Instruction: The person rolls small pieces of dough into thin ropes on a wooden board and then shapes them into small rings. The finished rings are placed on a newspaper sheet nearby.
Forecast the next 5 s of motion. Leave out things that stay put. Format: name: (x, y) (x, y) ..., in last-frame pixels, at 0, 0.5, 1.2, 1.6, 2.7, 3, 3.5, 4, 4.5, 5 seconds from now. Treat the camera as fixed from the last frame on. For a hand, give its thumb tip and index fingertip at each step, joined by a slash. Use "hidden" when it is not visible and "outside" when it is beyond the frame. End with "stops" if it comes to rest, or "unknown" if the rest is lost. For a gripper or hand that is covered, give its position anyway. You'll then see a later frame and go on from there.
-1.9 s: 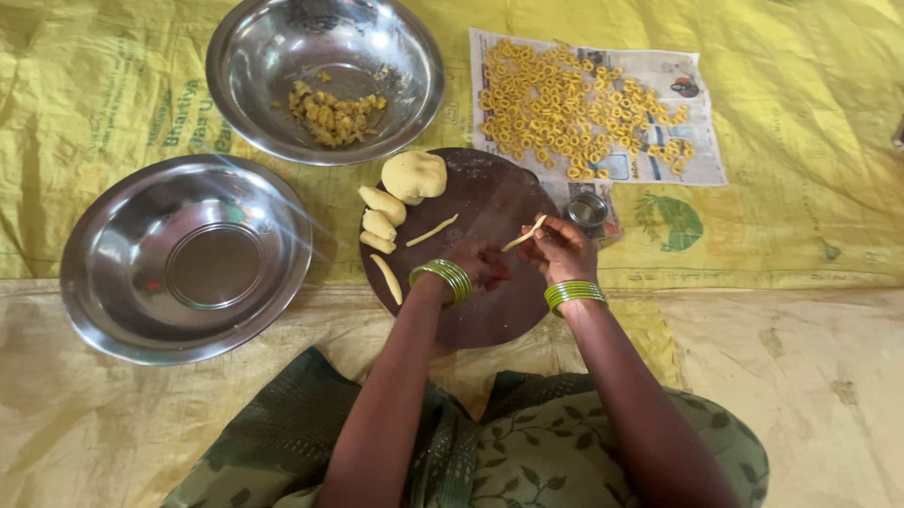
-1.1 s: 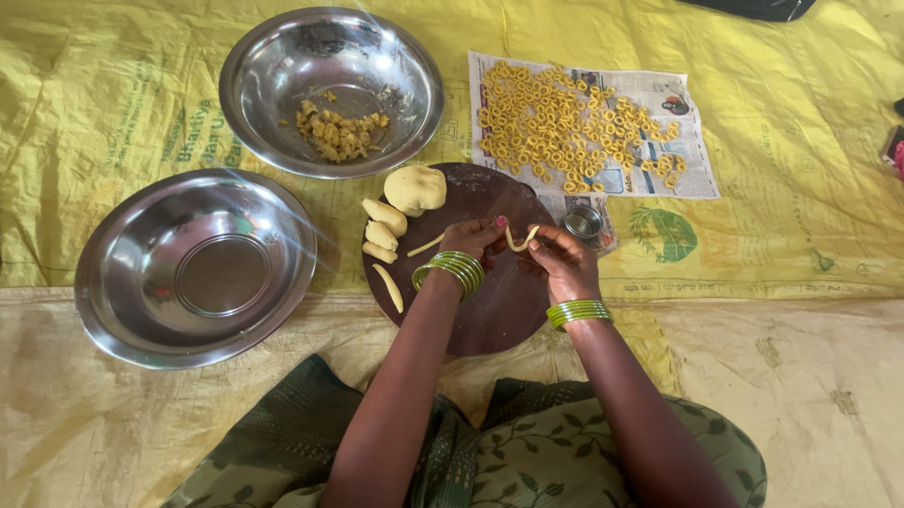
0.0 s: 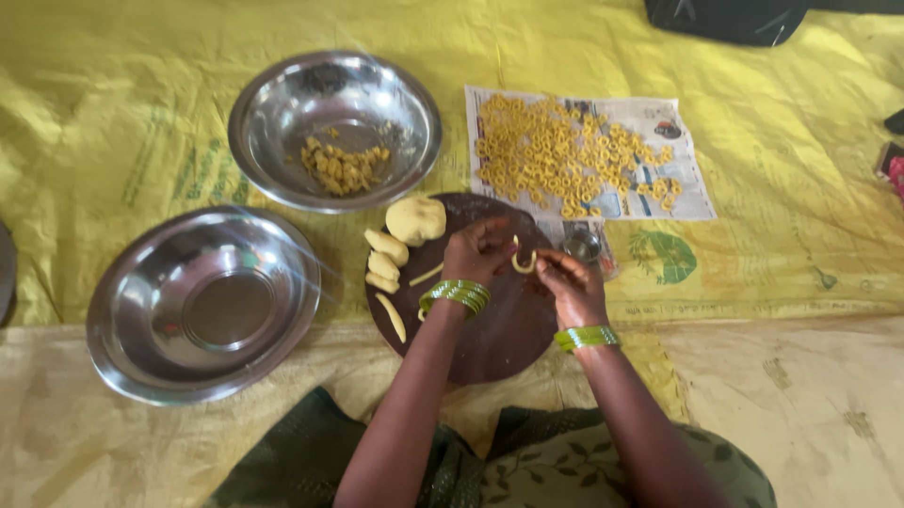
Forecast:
left hand: (516, 247)/(506, 223) (518, 252)/(497, 215) (515, 257)/(498, 215) (516, 260)/(492, 208) (509, 268)/(504, 210) (513, 265)/(509, 209) (519, 259)/(488, 206) (519, 261)/(498, 220) (518, 272)/(504, 241) (508, 265)/(512, 232)

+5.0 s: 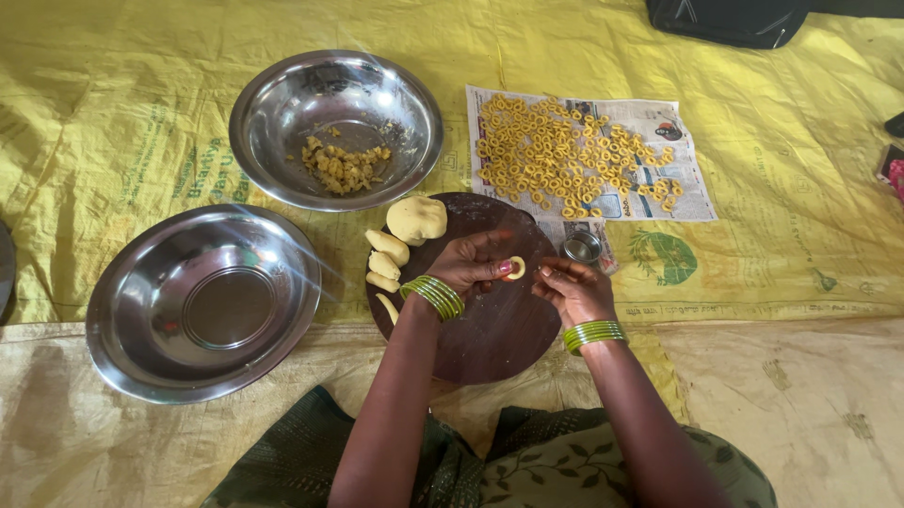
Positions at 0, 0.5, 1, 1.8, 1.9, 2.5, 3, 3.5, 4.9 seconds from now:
thin dough rope shaped into a ring: (516, 268) (510, 262) (502, 265) (500, 293) (502, 292) (516, 271) (514, 273) (517, 270) (519, 282)
tiny dough scrap: hidden (549, 275) hidden hidden hidden hidden hidden (534, 285) hidden
left hand: (507, 268)/(512, 235) (503, 260)/(498, 230) (490, 263)/(493, 225) (490, 286)/(494, 238) (491, 286)/(494, 238) (513, 281)/(498, 237) (509, 276)/(499, 237) (509, 269)/(494, 234) (511, 278)/(502, 247)
right hand: (547, 269)/(544, 263) (551, 282)/(548, 267) (541, 273)/(539, 267) (518, 292)/(509, 280) (520, 291)/(510, 280) (529, 282)/(525, 268) (531, 276)/(525, 266) (546, 262)/(539, 264) (533, 279)/(527, 274)

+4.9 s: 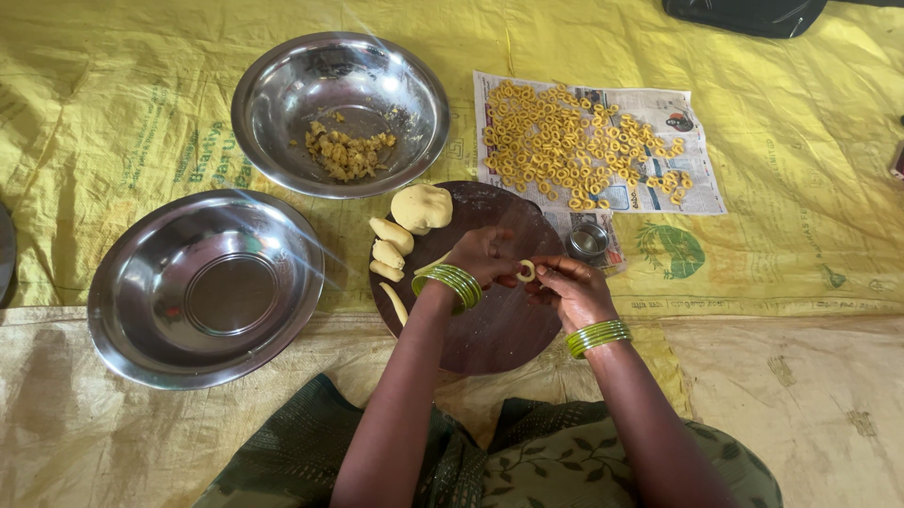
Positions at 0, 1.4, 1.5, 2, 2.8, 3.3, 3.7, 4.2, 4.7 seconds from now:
thin dough rope shaped into a ring: (527, 271) (524, 270) (525, 268) (497, 290) (485, 328) stops
tiny dough scrap: hidden hidden hidden hidden (543, 277) (531, 276) (522, 275) (408, 234) hidden
left hand: (519, 266)/(510, 234) (520, 262)/(508, 236) (519, 251)/(508, 240) (502, 247)/(513, 258) (484, 254)/(491, 261) (533, 292)/(535, 268) (520, 284)/(517, 272) (409, 239)/(403, 230) (425, 280)/(423, 274)

